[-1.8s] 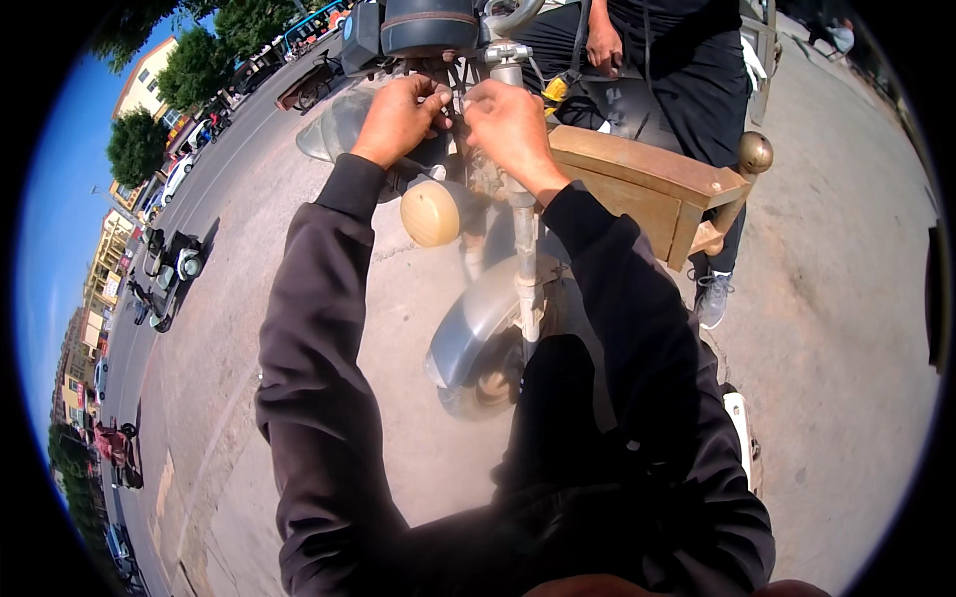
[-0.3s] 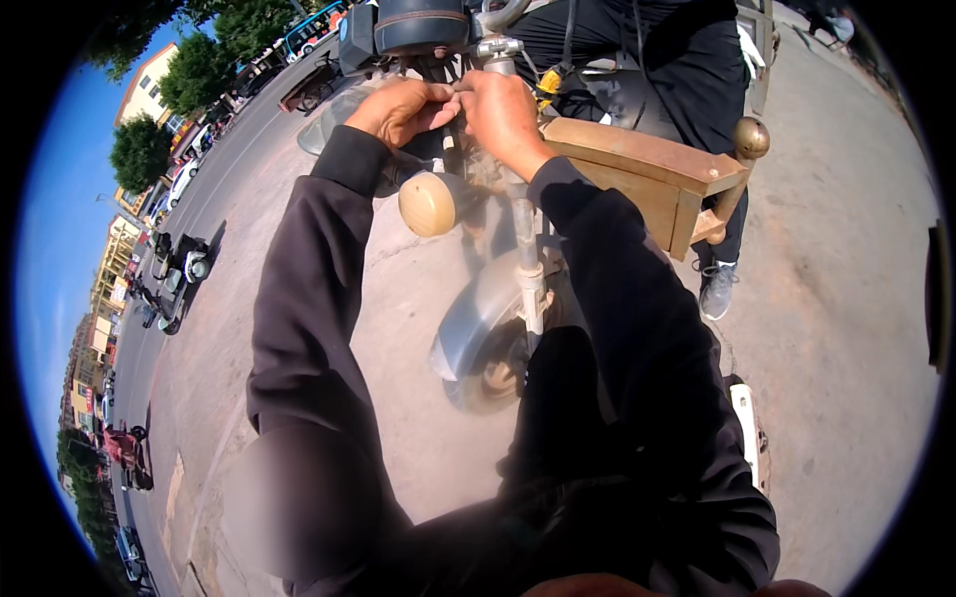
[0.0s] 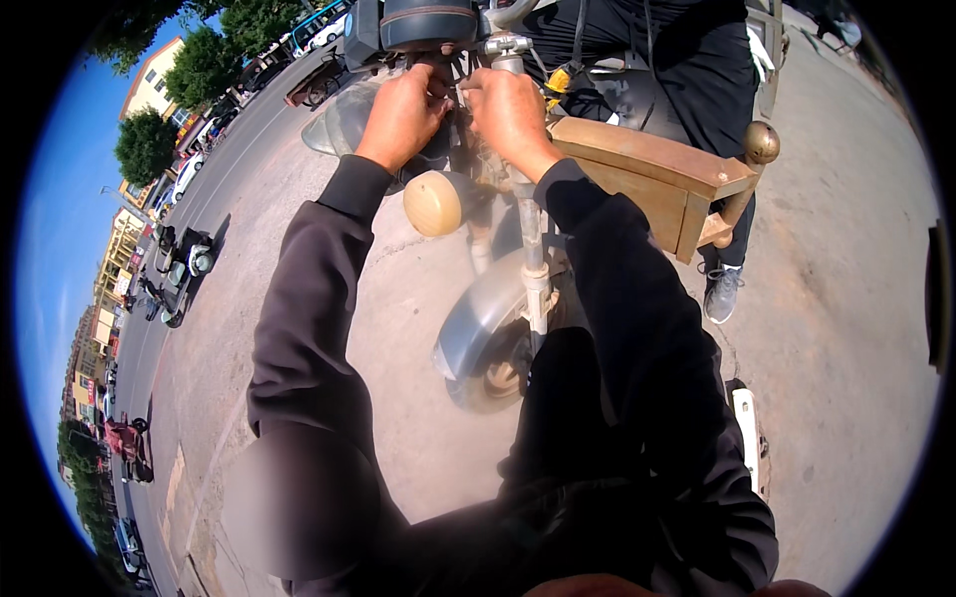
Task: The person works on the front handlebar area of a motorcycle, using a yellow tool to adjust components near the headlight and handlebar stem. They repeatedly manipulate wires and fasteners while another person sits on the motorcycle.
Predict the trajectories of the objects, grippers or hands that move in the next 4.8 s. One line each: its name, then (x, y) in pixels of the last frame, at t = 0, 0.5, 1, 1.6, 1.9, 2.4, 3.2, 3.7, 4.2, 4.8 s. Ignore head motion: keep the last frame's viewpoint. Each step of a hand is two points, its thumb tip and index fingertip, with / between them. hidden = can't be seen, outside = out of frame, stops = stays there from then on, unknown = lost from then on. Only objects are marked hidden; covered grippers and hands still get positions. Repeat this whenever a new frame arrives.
thin motorcycle wires: (454, 91) (457, 92) (458, 96) (461, 90) (455, 96) (464, 87) (461, 93) (475, 110) (483, 102) hidden
left hand: (445, 99)/(441, 85) (454, 88)/(443, 89) (448, 85)/(455, 99) (451, 90)/(447, 83) (449, 82)/(461, 101) (453, 92)/(441, 87) (453, 91)/(447, 87) (468, 100)/(482, 111) (477, 90)/(484, 104) (413, 82)/(423, 92)
right hand: (472, 92)/(467, 89) (468, 93)/(467, 93) (468, 93)/(465, 92) (470, 91)/(470, 93) (468, 93)/(468, 94) (471, 90)/(472, 92) (473, 90)/(474, 87) (488, 110)/(484, 106) (492, 109)/(482, 116) (471, 191)/(478, 180)

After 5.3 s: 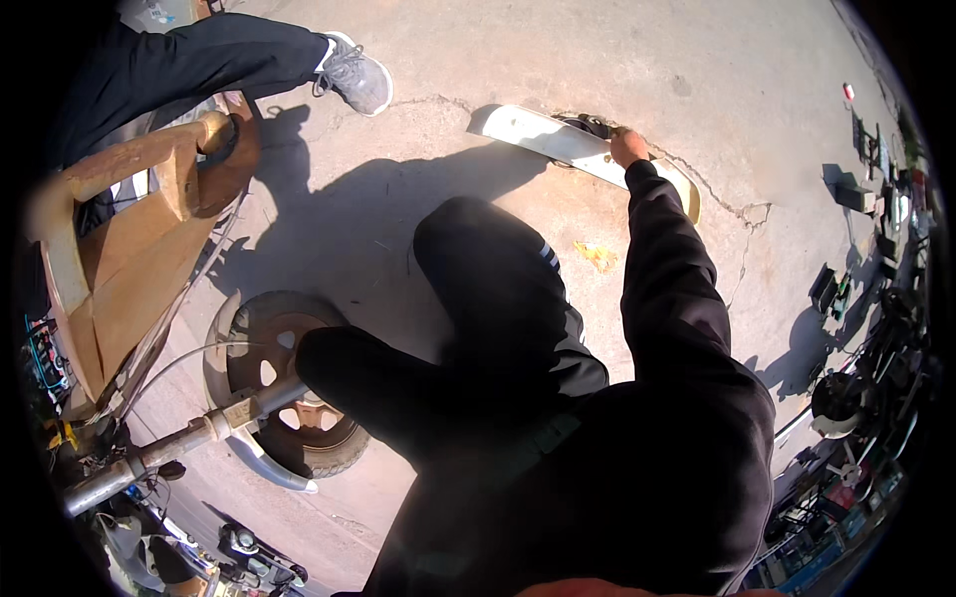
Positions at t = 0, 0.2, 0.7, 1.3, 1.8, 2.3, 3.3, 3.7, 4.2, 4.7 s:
black electrical tape roll: (612, 134) (617, 126) (629, 107) (173, 585) outside outside hidden hidden hidden (399, 441)
right hand: (615, 136)/(616, 136) (621, 139)/(620, 144) (628, 103)/(634, 93) (214, 388)/(198, 372) (181, 485)/(153, 458) (190, 421)/(169, 442) (112, 377)/(97, 263) (166, 321)/(157, 287) (217, 297)/(229, 284) (428, 328)/(411, 327)

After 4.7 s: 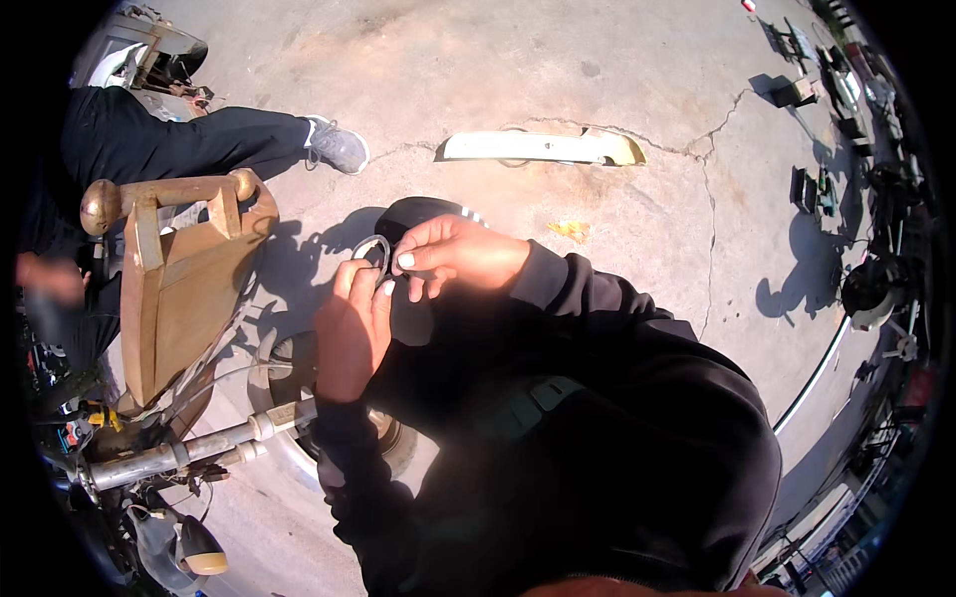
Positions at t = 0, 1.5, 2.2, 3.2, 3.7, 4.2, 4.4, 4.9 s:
black electrical tape roll: (370, 258) (231, 490) (218, 499) (38, 384) (46, 369) (98, 469) (117, 484) hidden
thin motorcycle wires: (150, 491) (150, 491) (150, 491) (150, 491) (138, 468) (136, 470) (130, 466) (128, 462)
left hand: (382, 288)/(375, 277) (236, 501)/(207, 487) (233, 512)/(233, 513) (164, 472)/(155, 491) (134, 460)/(136, 460) (140, 475)/(134, 465) (136, 470)/(128, 458) (136, 469)/(131, 461)
right hand: (403, 254)/(395, 264) (214, 480)/(200, 478) (188, 504)/(213, 482) unknown

